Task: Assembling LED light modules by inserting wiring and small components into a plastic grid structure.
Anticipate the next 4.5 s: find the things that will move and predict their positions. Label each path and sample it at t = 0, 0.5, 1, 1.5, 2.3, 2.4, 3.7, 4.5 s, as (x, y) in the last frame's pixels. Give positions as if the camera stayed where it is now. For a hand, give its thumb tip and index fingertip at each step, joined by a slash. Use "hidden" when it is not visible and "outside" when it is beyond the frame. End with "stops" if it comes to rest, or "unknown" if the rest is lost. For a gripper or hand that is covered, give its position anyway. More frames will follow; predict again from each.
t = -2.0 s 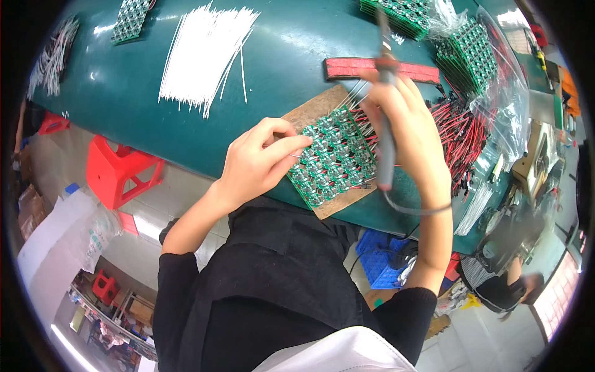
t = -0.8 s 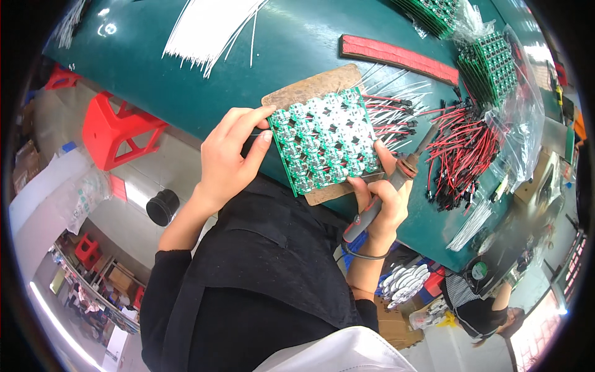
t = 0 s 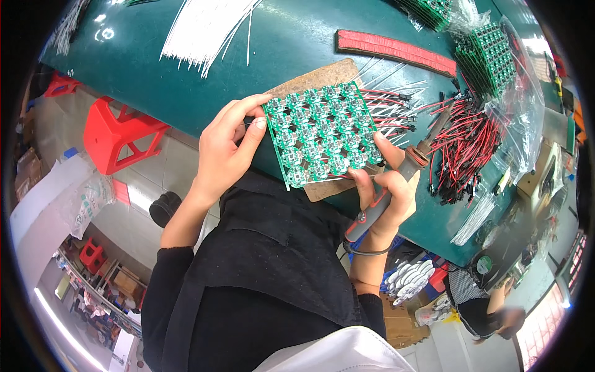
green circuit panel with attached wires: (322, 134) (372, 132) (359, 115) outside outside stops
grey and red soldering iron: (402, 174) (496, 232) (490, 255) (456, 249) (470, 255) (475, 254) hidden hidden
left hand: (263, 121)/(267, 96) (258, 82)/(266, 53) (172, 49)/(226, 33) (114, 1)/outside (92, 102)/(97, 94) (92, 104)/(97, 94) (135, 103)/(131, 108) (137, 100)/(138, 98)
right hand: (345, 167)/(375, 179) (442, 185)/(492, 209) (466, 195)/(498, 222) (476, 217)/(477, 222) (472, 248)/(474, 253) (475, 251)/(475, 255) (495, 216)/(495, 213) (425, 135)/(432, 115)

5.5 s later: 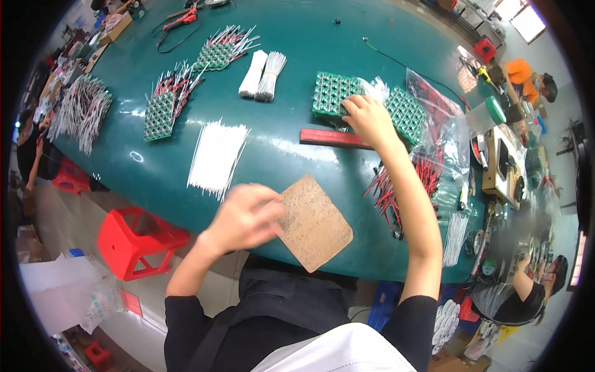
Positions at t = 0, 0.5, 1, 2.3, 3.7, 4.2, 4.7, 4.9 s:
brown square board: (311, 223) (303, 232) (259, 64) (250, 98) stops
green circuit panel: (337, 94) (354, 49) (313, 218) (313, 238) stops
red-black connector wire: hidden hidden hidden (297, 225) (281, 216) (291, 218) (292, 207) (289, 204)
left hand: (272, 229)/(279, 210) (299, 266)/(321, 258) (254, 83)/(269, 69) (302, 233)/(305, 226) (294, 216)/(295, 209) stops
right hand: (345, 118)/(347, 104) (380, 69)/(381, 62) (330, 194)/(329, 187) (314, 248)/(319, 240) (386, 209)/(389, 204) (394, 224)/(402, 221) (389, 233)/(399, 229) (381, 236)/(393, 233)

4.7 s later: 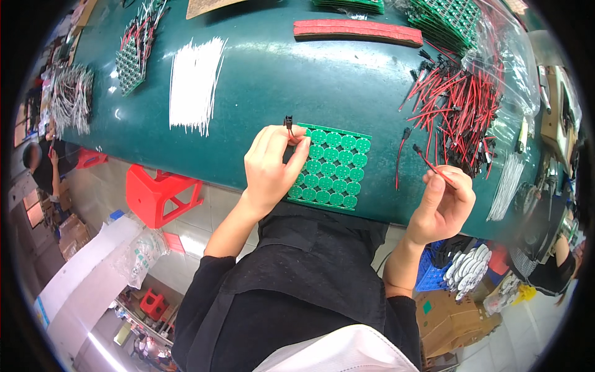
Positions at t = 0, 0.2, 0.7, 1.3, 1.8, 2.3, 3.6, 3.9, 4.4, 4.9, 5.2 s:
red-black connector wire: (291, 131) (286, 127) (295, 105) stops
red-black connector wire: (433, 167) (426, 174) (383, 158) (279, 171) (291, 145) (294, 143) (308, 110) stops
red-black connector wire: (399, 158) (399, 158) (399, 158) (399, 158) (399, 158) (402, 153) (314, 152) (319, 152) (312, 154) (316, 150) (326, 154)
red-black connector wire: hidden hidden hidden hidden hidden hidden hidden (428, 137) (445, 147) (434, 151) (427, 151)
left hand: (302, 139)/(299, 132) (303, 139)/(298, 132) (304, 142)/(285, 133) (304, 174)/(311, 167) (316, 144)/(314, 138) (315, 142)/(313, 135) (328, 149)/(329, 143) (326, 146)/(326, 141) (324, 145)/(325, 141) (328, 144)/(329, 138) (329, 143)/(328, 142)
right hand: (431, 174)/(446, 173) (420, 179)/(437, 178) (395, 179)/(403, 171) (326, 183)/(330, 174) (382, 175)/(395, 166) (404, 184)/(411, 183) (411, 153)/(422, 147) (425, 157)/(432, 158) (452, 163)/(454, 161) (440, 188)/(431, 162) (433, 190)/(422, 164)

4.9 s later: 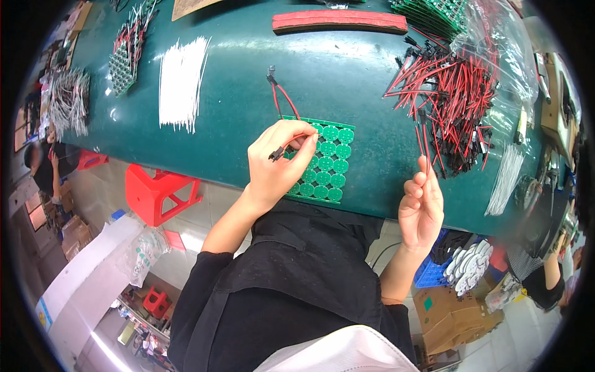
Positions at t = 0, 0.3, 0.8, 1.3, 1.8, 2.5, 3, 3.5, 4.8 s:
red-black connector wire: (292, 142) (301, 145) (314, 99) stops
red-black connector wire: (425, 141) (417, 142) (322, 152) (299, 155) (313, 155) (305, 143) (309, 146) (325, 104) (325, 104)
red-black connector wire: (419, 147) (419, 147) (419, 147) (419, 147) (419, 147) (416, 146) (419, 141) (385, 165) (328, 150)
left hand: (312, 136)/(311, 131) (312, 136)/(310, 134) (328, 168)/(326, 151) (322, 172)/(320, 160) (330, 169)/(325, 154) (323, 139)/(321, 134) (324, 142)/(322, 139) (332, 136)/(317, 120) (335, 142)/(334, 136)
right hand: (432, 181)/(422, 154) (424, 182)/(412, 156) (347, 177)/(351, 171) (333, 176)/(339, 166) (344, 176)/(348, 166) (421, 165)/(427, 161) (421, 159)/(429, 157) (384, 178)/(391, 187) (383, 167)/(390, 163)

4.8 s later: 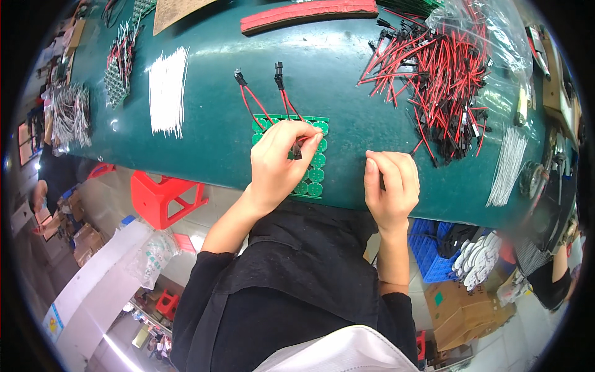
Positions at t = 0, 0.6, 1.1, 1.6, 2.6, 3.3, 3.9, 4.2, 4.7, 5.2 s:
red-black connector wire: (299, 145) (294, 149) (296, 148) (308, 92) stops
bunch of grey wires: hidden hidden hidden hidden (538, 182) (454, 160) (429, 167) (372, 155) (315, 132) (309, 135)
bunch of white wires: hidden hidden hidden hidden hidden (173, 106) (146, 124) (206, 124) (234, 122) (239, 128)
left hand: (314, 136)/(311, 130) (313, 136)/(311, 131) (314, 137)/(311, 133) (320, 131)/(305, 119) (155, 118)/(154, 116) (171, 100)/(173, 103) (175, 118)/(170, 112) (227, 125)/(224, 119) (257, 133)/(250, 124) (259, 132)/(252, 125)
right hand: (366, 158)/(371, 153) (365, 157)/(370, 153) (364, 157)/(370, 154) (415, 162)/(422, 161) (527, 186)/(528, 189) (434, 158)/(434, 150) (397, 146)/(399, 141) (328, 147)/(331, 138) (280, 132)/(282, 125) (278, 134)/(277, 124)

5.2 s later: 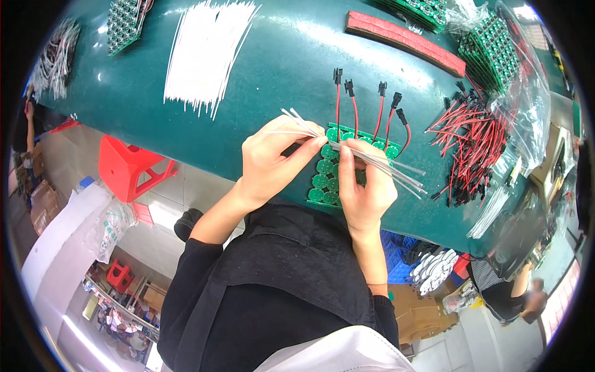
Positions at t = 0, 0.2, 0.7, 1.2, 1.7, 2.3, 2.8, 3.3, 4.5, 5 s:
bunch of grey wires: (379, 164) (372, 157) (398, 163) (382, 152) (415, 169) (397, 154) (428, 186) (431, 178) (423, 168) (423, 165)
bunch of white wires: (297, 127) (312, 133) (337, 123) (309, 141) (310, 147) (347, 131) (312, 139) (283, 128) (325, 142) (331, 149)
left hand: (320, 140)/(318, 131) (320, 142)/(321, 132) (322, 140)/(324, 129) (334, 148)/(333, 139) (331, 146)/(331, 137) (338, 143)/(348, 122) (339, 150)/(339, 142) (328, 150)/(325, 140) (339, 149)/(336, 140) (349, 147)/(347, 145)
right hand: (342, 149)/(349, 142) (341, 147)/(347, 136) (362, 149)/(370, 146) (353, 150)/(362, 144) (375, 156)/(384, 153) (368, 153)/(379, 147) (392, 169)/(396, 161) (391, 171)/(397, 166) (391, 165)/(396, 163) (386, 162)/(396, 163)

